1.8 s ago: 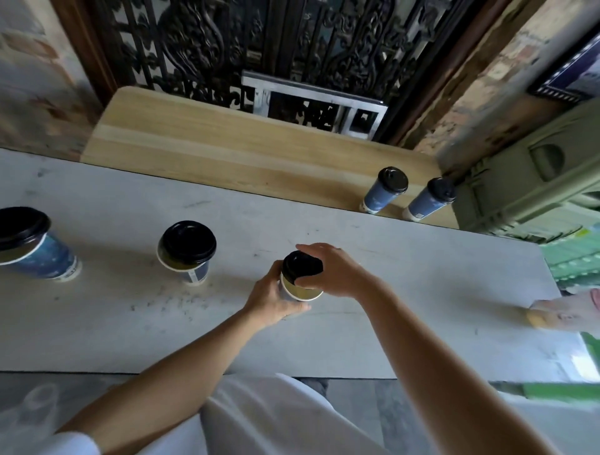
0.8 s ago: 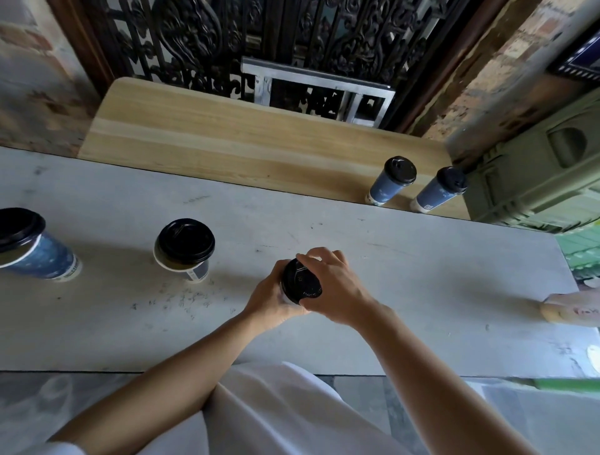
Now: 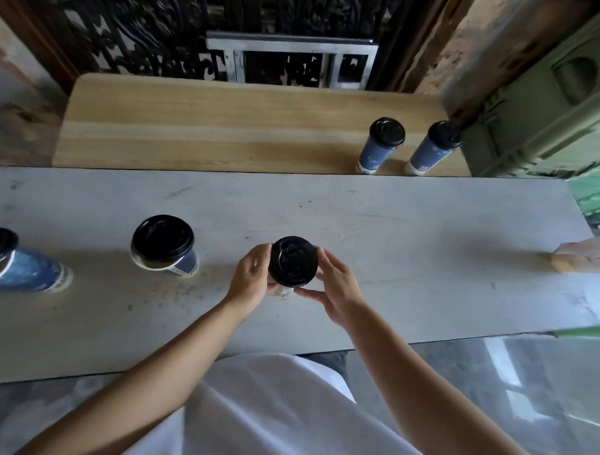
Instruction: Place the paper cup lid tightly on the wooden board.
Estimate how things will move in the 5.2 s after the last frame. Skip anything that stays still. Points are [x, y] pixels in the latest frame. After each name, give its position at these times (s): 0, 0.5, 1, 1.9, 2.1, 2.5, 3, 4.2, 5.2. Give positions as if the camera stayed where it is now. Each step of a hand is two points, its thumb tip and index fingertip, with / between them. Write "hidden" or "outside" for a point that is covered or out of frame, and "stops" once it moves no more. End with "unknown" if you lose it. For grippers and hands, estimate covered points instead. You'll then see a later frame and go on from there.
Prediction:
blue paper cup: [288, 282] [288, 283] [290, 281] [293, 278] [293, 285] [293, 285] [296, 281] [296, 276] [305, 234]
black plastic cup lid: [292, 261] [294, 262] [300, 262] [297, 259] [299, 267] [298, 265] [303, 260] [301, 260] [282, 239]
left hand: [268, 244]/[282, 251] [268, 245]/[286, 243] [273, 245]/[277, 259] [269, 253]/[283, 248] [274, 246]/[282, 255] [278, 243]/[295, 239] [276, 248]/[288, 243] [276, 249]/[290, 236] [260, 287]/[225, 292]
right hand: [317, 249]/[300, 250] [319, 250]/[304, 250] [325, 252]/[306, 254] [323, 261]/[307, 257] [326, 258]/[306, 261] [323, 258]/[308, 257] [327, 258]/[308, 255] [323, 254]/[308, 237] [313, 257]/[299, 222]

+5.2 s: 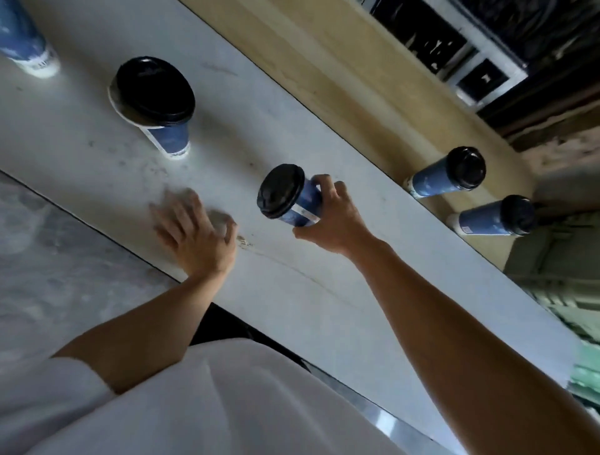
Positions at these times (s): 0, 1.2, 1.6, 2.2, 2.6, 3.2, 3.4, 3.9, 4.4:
blue paper cup: [306, 204] [384, 155] [376, 162] [389, 182] [387, 184] [375, 105] [375, 111] [367, 121] [366, 121]
black plastic cup lid: [280, 190] [350, 169] [338, 178] [346, 199] [344, 199] [397, 66] [402, 84] [392, 101] [391, 99]
left hand: [228, 220]/[193, 199] [223, 218]/[187, 196] [224, 218]/[188, 195] [223, 218]/[187, 196] [223, 218]/[188, 195] [222, 203]/[187, 195] [222, 204]/[186, 197] [220, 204]/[188, 198] [217, 207]/[188, 197]
right hand: [296, 231]/[310, 187] [411, 169]/[399, 133] [396, 183]/[393, 141] [402, 204]/[404, 179] [393, 204]/[398, 175] [356, 115]/[391, 95] [362, 117]/[396, 102] [348, 125]/[383, 119] [318, 203]/[329, 182]

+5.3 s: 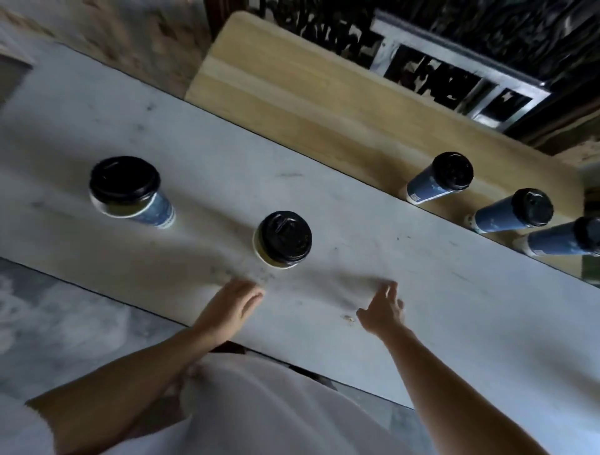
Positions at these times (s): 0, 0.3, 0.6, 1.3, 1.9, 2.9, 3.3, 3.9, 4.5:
black plastic cup lid: [285, 235] [285, 235] [285, 235] [293, 224] [282, 239] [284, 239] [283, 239] [277, 241] [283, 234]
left hand: [260, 292]/[258, 295] [203, 226]/[195, 255] [256, 269]/[256, 226] [287, 271]/[286, 216] [251, 253]/[280, 223] [261, 215]/[282, 220] [263, 216]/[285, 216] [255, 207]/[254, 227] [263, 205]/[282, 209]
right hand: [362, 312]/[386, 284] [331, 315]/[359, 302] [333, 258]/[329, 250] [285, 249]/[304, 190] [273, 270]/[292, 205] [311, 243]/[297, 233] [312, 242]/[297, 230] [306, 240]/[291, 230] [312, 231]/[296, 229]

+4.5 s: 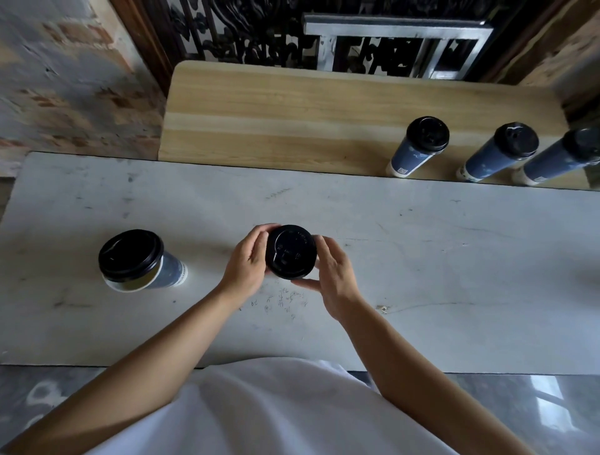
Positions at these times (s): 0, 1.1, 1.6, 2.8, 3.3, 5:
blue paper cup: [285, 268] [287, 272] [299, 253] [337, 158] [346, 159] [310, 134]
black plastic cup lid: [291, 250] [291, 255] [306, 225] [332, 202] [332, 199] [308, 99]
left hand: [263, 231]/[281, 228] [260, 240]/[279, 234] [266, 213]/[280, 216] [290, 283]/[258, 286] stops
right hand: [316, 238]/[301, 241] [318, 246]/[303, 241] [306, 253]/[306, 226] [340, 176]/[315, 164] [353, 165]/[324, 159] [299, 142]/[316, 111]

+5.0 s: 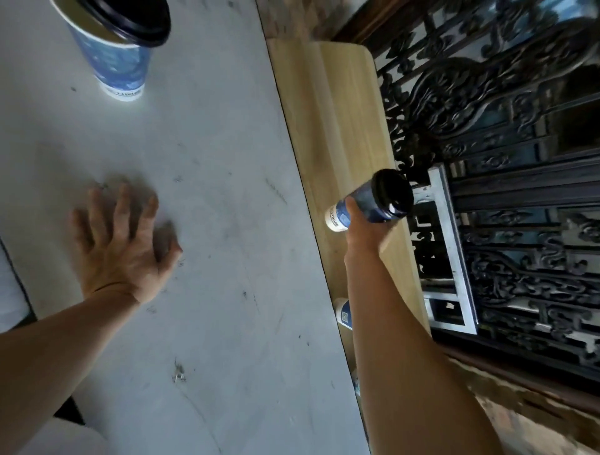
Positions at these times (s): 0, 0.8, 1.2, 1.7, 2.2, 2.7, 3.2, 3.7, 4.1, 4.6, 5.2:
blue paper cup: [357, 207] [334, 203] stops
black plastic cup lid: [393, 193] [364, 196] stops
blue paper cup: [114, 56] [114, 56] [114, 56] [114, 56] [114, 56] [101, 43] [78, 83] [77, 73] [90, 92] [87, 98] [67, 99]
black plastic cup lid: [127, 16] [127, 16] [127, 16] [127, 16] [127, 16] [119, 3] [96, 62] [91, 67] [119, 96] [116, 94] [101, 101]
left hand: [175, 245]/[149, 200] [175, 243]/[147, 202] [161, 235]/[151, 201] [29, 133]/[78, 132] [56, 54]/outside [86, 69]/[140, 21] [54, 115]/[121, 60] [33, 44]/[113, 56] [110, 27]/[119, 60] [109, 25]/[142, 57] [115, 32]/[97, 59]
right hand: [344, 198]/[378, 206] [343, 215]/[332, 228] [208, 266]/[238, 246] [158, 230]/[203, 229] [160, 36]/[188, 35] outside [39, 64]/[137, 39] [13, 58]/[148, 38] [148, 120]/[138, 98] [145, 120]/[137, 102] [140, 131]/[134, 107]

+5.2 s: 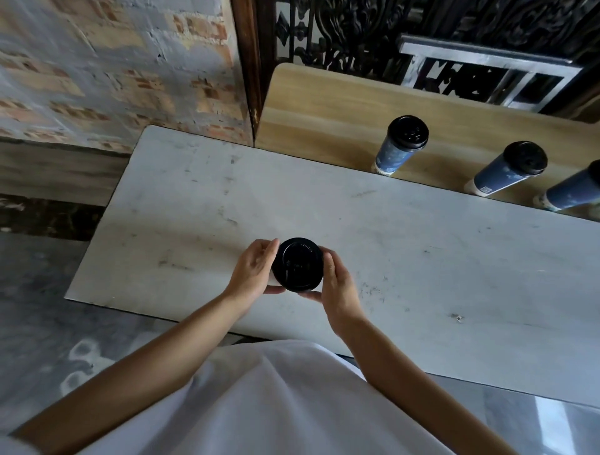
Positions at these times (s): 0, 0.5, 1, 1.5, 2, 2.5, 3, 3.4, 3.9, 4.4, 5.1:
blue paper cup: [288, 280] [296, 280] [293, 274] [293, 282] [293, 280] [314, 249] [334, 213] [336, 150] [340, 127] [345, 126] [344, 116]
black plastic cup lid: [298, 265] [304, 265] [303, 259] [304, 269] [299, 265] [312, 214] [300, 204] [318, 187] [324, 168] [328, 169] [329, 156]
left hand: [277, 238]/[280, 254] [275, 254]/[286, 258] [278, 240]/[295, 235] [276, 250]/[283, 256] [270, 250]/[285, 243] [254, 257]/[235, 247] [274, 266]/[238, 251] [271, 265]/[240, 251] stops
right hand: [326, 253]/[308, 250] [332, 261]/[313, 254] [331, 249]/[317, 242] [328, 246]/[308, 251] [311, 260]/[306, 248] [297, 257]/[314, 223] [322, 230]/[326, 202] [341, 160]/[318, 152] [358, 133]/[322, 124] [369, 133]/[333, 124] [366, 115]/[332, 111]

